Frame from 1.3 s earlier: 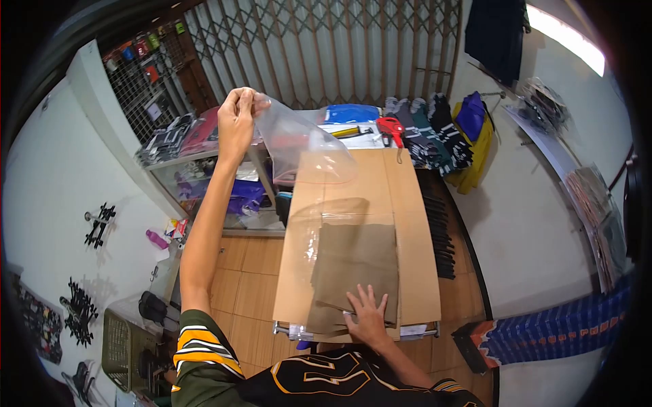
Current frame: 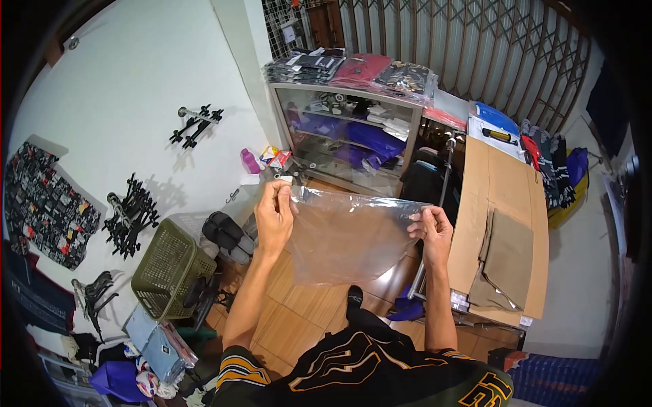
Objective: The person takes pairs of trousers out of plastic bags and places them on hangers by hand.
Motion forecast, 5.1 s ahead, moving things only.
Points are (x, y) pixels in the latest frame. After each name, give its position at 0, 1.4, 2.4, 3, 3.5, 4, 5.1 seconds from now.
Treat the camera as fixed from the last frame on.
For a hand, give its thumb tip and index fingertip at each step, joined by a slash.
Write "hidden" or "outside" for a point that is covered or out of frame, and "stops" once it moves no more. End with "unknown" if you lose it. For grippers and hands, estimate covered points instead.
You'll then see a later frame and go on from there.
clear plastic bag: (348, 236) (434, 110) (459, 91) (450, 102) (451, 101) (450, 99) (449, 107)
left hand: (287, 188)/(290, 189) (411, 85)/(417, 81) (449, 70)/(450, 66) (442, 83)/(439, 79) (446, 84)/(446, 80) (438, 112)/(435, 110) (451, 92)/(454, 95)
right hand: (427, 209)/(422, 212) (480, 117)/(477, 118) (490, 77)/(495, 78) (444, 107)/(455, 108) (445, 111)/(455, 113) stops

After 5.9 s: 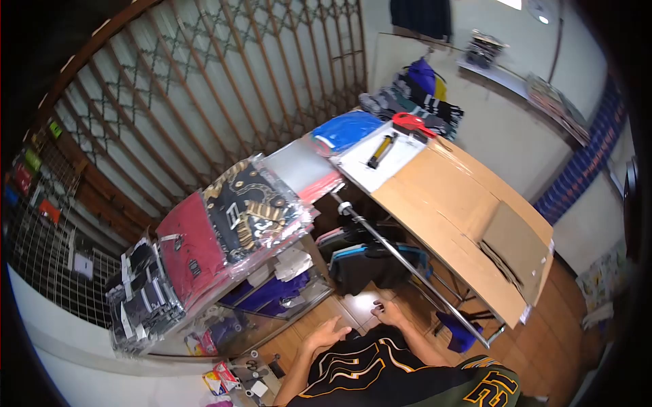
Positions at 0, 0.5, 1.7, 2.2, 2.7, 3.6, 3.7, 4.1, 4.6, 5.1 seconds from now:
khaki trousers: (515, 249) (515, 249) (515, 249) (513, 251) (512, 249) (508, 252) (506, 253) (495, 245) (490, 235) (491, 220)
left hand: (350, 330)/(339, 315) (439, 359)/(431, 339) (532, 289)/(524, 275) (530, 283)/(523, 274) (531, 279)/(523, 276) (541, 262)/(526, 264) (537, 262)/(523, 264) (512, 246)/(496, 246) (489, 225)/(480, 215) (506, 214)/(503, 210)
right hand: (372, 311)/(375, 304) (449, 367)/(453, 361) (547, 328)/(546, 323) (557, 272)/(553, 266) (553, 246)/(548, 240) (517, 226)/(512, 221) (517, 227)/(511, 223) (526, 235)/(522, 222) (526, 244)/(524, 230) (517, 233)/(515, 218)

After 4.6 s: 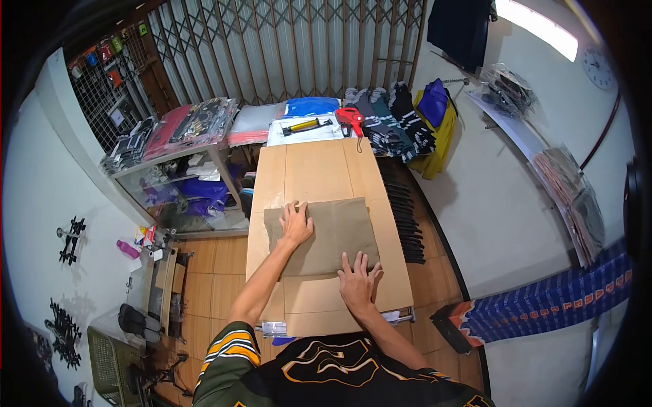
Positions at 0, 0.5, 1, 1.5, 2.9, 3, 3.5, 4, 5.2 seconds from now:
khaki trousers: (322, 237) (323, 220) (326, 237) (330, 254) (335, 289) (337, 299) (339, 316) (334, 283) (334, 251)
left hand: (312, 219)/(303, 200) (311, 208)/(310, 201) (313, 293)/(317, 280) (327, 221)/(318, 202) (342, 377)/(341, 370) (344, 391)/(344, 383) outside (327, 405)/(327, 398) (183, 375)/(183, 371)
right hand: (340, 272)/(346, 254) (338, 253)/(346, 235) (408, 255)/(412, 248) (323, 294)/(338, 268) (382, 353)/(373, 348) (382, 376)/(377, 369) (378, 406)/(374, 402) (374, 384)/(373, 381) (259, 359)/(260, 359)

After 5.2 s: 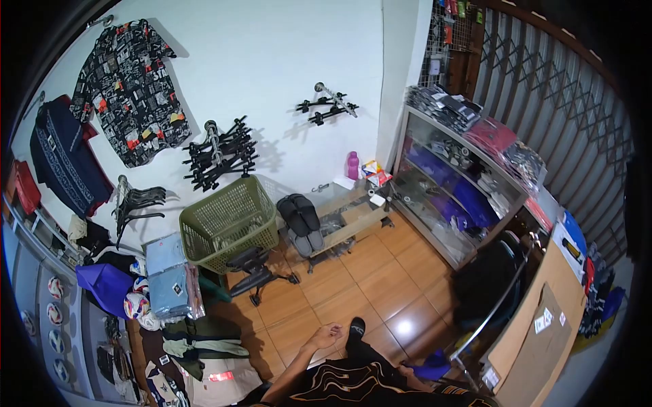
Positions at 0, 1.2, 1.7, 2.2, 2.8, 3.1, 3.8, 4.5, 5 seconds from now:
black clip hanger: (333, 113) (333, 113) (335, 113) (356, 115) (425, 238) (425, 323) outside (517, 390) (556, 349)
left hand: (343, 333)/(341, 327) (316, 132)/(317, 136) (312, 121)/(317, 126) (332, 123)/(336, 127) (403, 219)/(402, 222) (426, 286)/(425, 289) (452, 380)/(448, 381) (517, 355)/(519, 349) (542, 328)/(537, 320)
right hand: (394, 368)/(392, 369) (367, 129)/(366, 132) (349, 110)/(346, 116) (373, 116)/(371, 117) (438, 257)/(435, 259) (421, 346)/(420, 341) outside outside (558, 374)/(556, 376)

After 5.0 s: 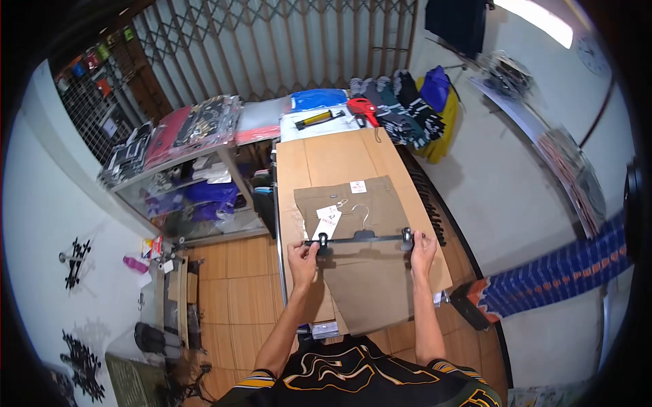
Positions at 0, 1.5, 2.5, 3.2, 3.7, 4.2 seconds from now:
black clip hanger: (364, 237) (343, 171) (339, 165) (340, 168) stops
left hand: (318, 244)/(305, 242) (310, 196)/(292, 188) (302, 192)/(297, 194) (299, 192)/(298, 192) (298, 193)/(296, 194) (299, 196)/(289, 194)
right hand: (418, 231)/(420, 232) (348, 169)/(351, 159) (308, 163)/(308, 166) (308, 167)/(308, 167) (308, 172)/(309, 173) (324, 178)/(322, 170)

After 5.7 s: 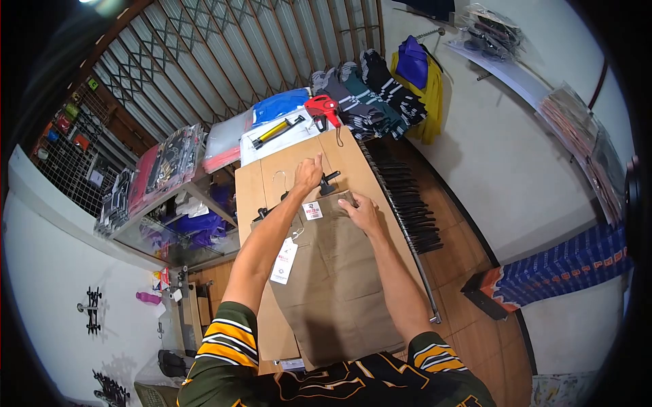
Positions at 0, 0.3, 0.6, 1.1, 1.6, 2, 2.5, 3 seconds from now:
khaki trousers: (334, 277) (334, 277) (329, 278) (330, 283) (330, 305) (340, 385) outside hidden
black clip hanger: (292, 198) (294, 201) (294, 204) (296, 202) (306, 231) (344, 344) outside hidden
left hand: (321, 153)/(317, 172) (326, 159)/(321, 177) (326, 169)/(323, 182) (263, 225)/(243, 226) (252, 253)/(257, 247) (268, 349)/(271, 337) outside unknown
right hand: (340, 201)/(345, 199) (340, 201)/(344, 199) (342, 200)/(349, 196) (345, 207)/(345, 196) (375, 237)/(372, 228) (422, 360)/(425, 350) outside unknown

